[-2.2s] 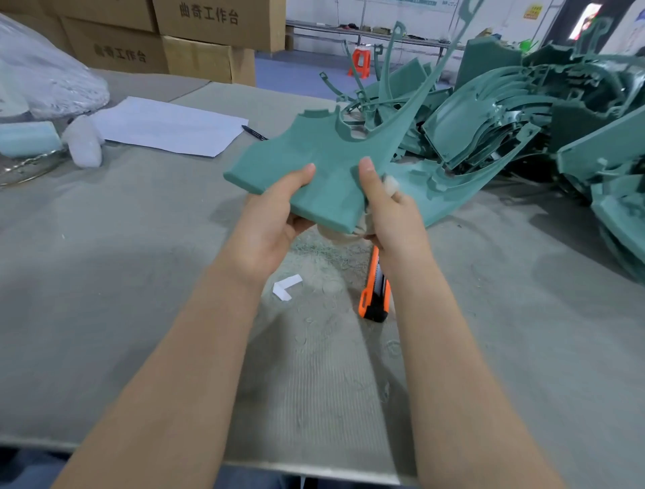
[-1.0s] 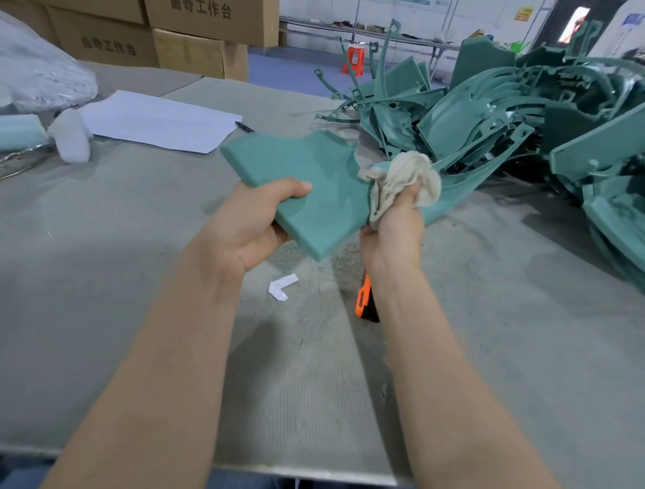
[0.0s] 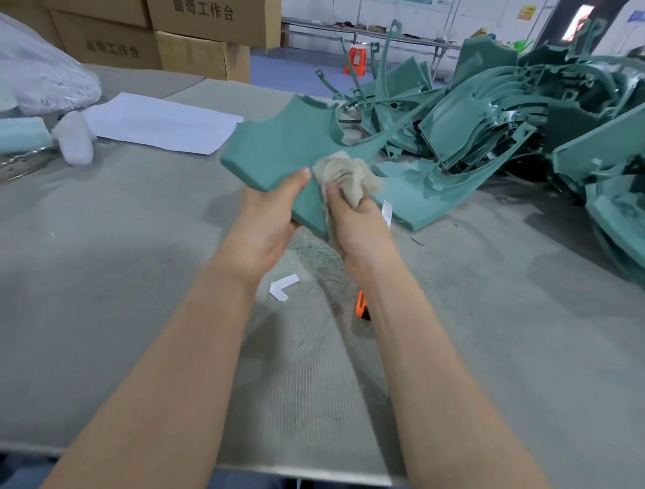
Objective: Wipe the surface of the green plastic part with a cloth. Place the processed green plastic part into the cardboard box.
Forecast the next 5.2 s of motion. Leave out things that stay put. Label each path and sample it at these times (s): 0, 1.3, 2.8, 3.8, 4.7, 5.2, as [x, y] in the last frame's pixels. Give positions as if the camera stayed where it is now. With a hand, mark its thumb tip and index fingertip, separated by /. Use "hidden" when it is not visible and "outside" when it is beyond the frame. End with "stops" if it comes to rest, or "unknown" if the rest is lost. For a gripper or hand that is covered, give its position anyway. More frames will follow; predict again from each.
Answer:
green plastic part: [292, 151] [291, 190] [302, 155] outside hidden hidden
beige cloth: [346, 179] [369, 205] [338, 216] outside outside [363, 187]
left hand: [306, 173]/[303, 149] [277, 188]/[280, 171] [292, 166]/[285, 146] outside outside [362, 190]/[365, 173]
right hand: [324, 183]/[315, 184] [360, 197]/[348, 206] [327, 172]/[315, 170] outside outside [418, 186]/[405, 188]

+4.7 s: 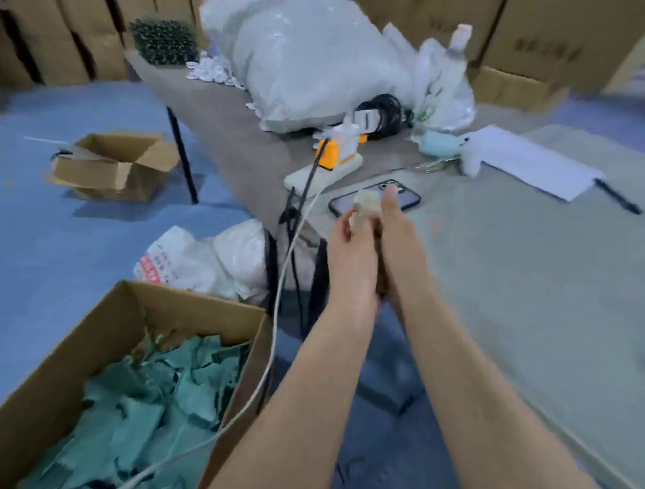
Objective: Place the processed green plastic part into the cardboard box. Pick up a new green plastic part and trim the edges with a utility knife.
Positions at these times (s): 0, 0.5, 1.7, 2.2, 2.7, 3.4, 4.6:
beige cloth: [367, 207] outside outside outside stops
left hand: [367, 216]/[379, 215] outside outside outside outside outside outside
right hand: [383, 187]/[350, 220] outside outside outside outside outside outside

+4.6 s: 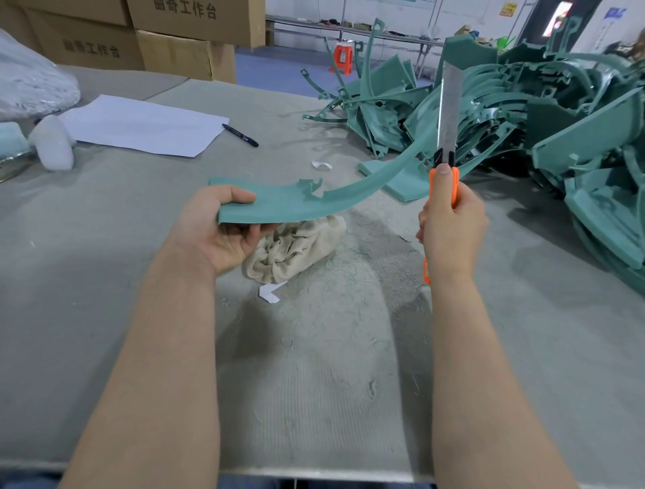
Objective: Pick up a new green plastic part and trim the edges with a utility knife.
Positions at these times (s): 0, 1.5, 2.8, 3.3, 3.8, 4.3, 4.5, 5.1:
green plastic part: [292, 204] [293, 183] [288, 160] [279, 160] [292, 160] [286, 159] stops
orange utility knife: [442, 181] [366, 194] [306, 208] [357, 187] [347, 191] [334, 198] [334, 198] [328, 199]
left hand: [255, 202]/[264, 200] [258, 195]/[261, 191] [264, 181]/[276, 174] [261, 179]/[265, 171] [266, 184]/[270, 173] [262, 183]/[265, 173] [262, 182]/[264, 171] [265, 179]/[274, 169]
right hand: [441, 159]/[426, 202] [360, 184]/[365, 220] [292, 208]/[316, 249] [349, 171]/[360, 219] [340, 179]/[348, 218] [327, 187]/[344, 232] [325, 187]/[346, 232] [322, 188]/[349, 233]

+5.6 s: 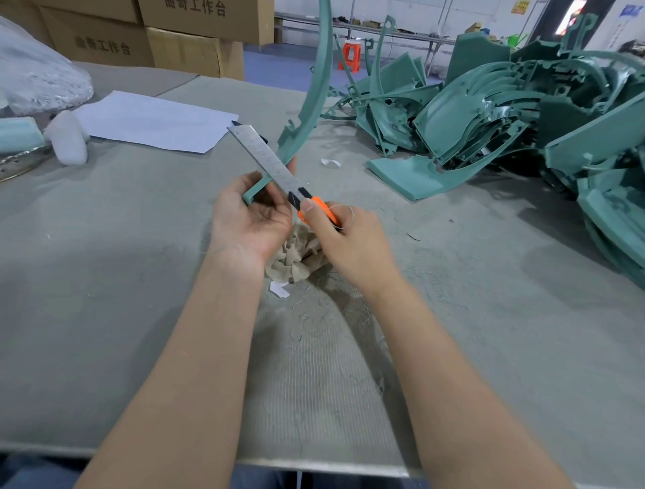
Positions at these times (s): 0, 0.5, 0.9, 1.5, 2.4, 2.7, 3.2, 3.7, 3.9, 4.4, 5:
green plastic part: [287, 148] [285, 149] [282, 154] [229, 139] [335, 137] [341, 155] [238, 156] [252, 150] [264, 150] [271, 140] [333, 193]
orange utility knife: [310, 206] [297, 216] [295, 228] [401, 223] [418, 194] [411, 191] [332, 196] [357, 197] [368, 206] [389, 198] [420, 189]
left hand: [272, 173]/[283, 161] [267, 167]/[281, 154] [273, 173]/[277, 156] [235, 150]/[246, 143] [323, 160]/[337, 148] [339, 172]/[346, 165] [247, 168]/[279, 164] [252, 148]/[294, 159] [263, 149]/[291, 147] [285, 143]/[304, 141] [315, 177]/[330, 183]
right hand: [303, 200]/[308, 243] [291, 208]/[319, 250] [285, 222]/[301, 257] [391, 230]/[395, 197] [366, 217]/[437, 163] [363, 216]/[425, 160] [294, 190]/[285, 214] [322, 174]/[332, 202] [337, 189]/[337, 199] [362, 167]/[358, 183] [391, 180]/[388, 177]

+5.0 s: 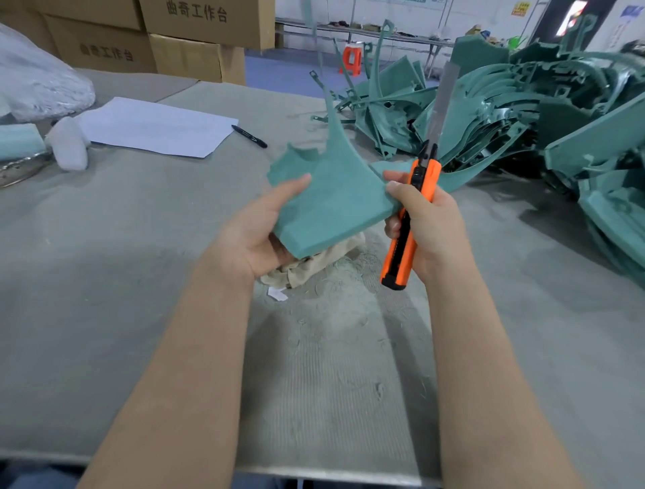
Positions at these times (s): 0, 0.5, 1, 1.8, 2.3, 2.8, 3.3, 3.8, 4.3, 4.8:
green plastic part: [331, 197] [305, 175] [311, 177] [299, 162] [303, 172] [300, 173] [289, 164] [290, 169] [290, 170] [279, 160]
orange utility knife: [418, 192] [403, 196] [400, 192] [332, 206] [387, 193] [383, 193] [321, 213] [360, 195] [353, 196] [287, 246]
left hand: [312, 181]/[328, 186] [289, 184]/[293, 181] [292, 186]/[302, 176] [275, 185]/[283, 174] [286, 187]/[294, 173] [287, 190]/[297, 174] [271, 186]/[288, 172] [280, 180]/[291, 163] [279, 179]/[295, 161] [264, 181]/[274, 157]
right hand: [389, 183]/[385, 181] [408, 169]/[394, 188] [394, 161]/[402, 209] [306, 193]/[332, 228] [373, 162]/[386, 213] [367, 163]/[381, 215] [295, 200]/[323, 236] [338, 174]/[358, 218] [333, 174]/[356, 218] [256, 240]/[297, 263]

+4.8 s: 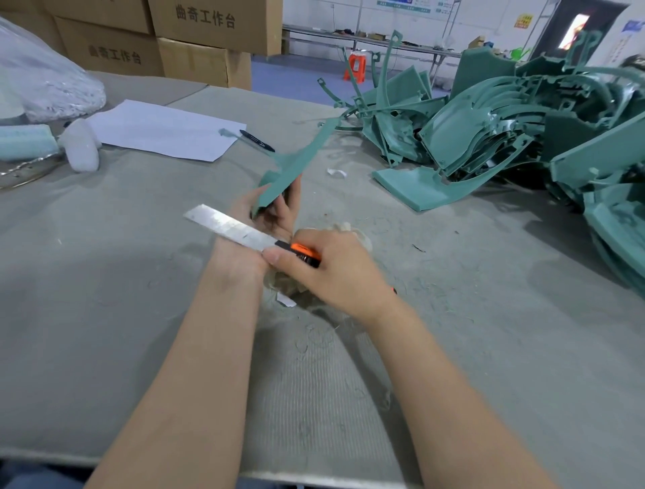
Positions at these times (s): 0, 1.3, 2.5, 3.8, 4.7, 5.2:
green plastic part: [292, 167] [302, 177] [356, 168] [339, 198] [329, 200] [342, 195]
orange utility knife: [297, 252] [362, 208] [407, 212] [392, 206] [365, 224] [339, 245]
left hand: [278, 188]/[287, 164] [290, 190]/[302, 170] [340, 164]/[356, 163] [313, 217]/[332, 202] [309, 216]/[327, 198] [305, 220]/[325, 212]
right hand: [267, 245]/[307, 269] [341, 185]/[360, 229] [377, 186]/[390, 215] [384, 184]/[378, 217] [358, 194]/[359, 227] [321, 210]/[324, 244]

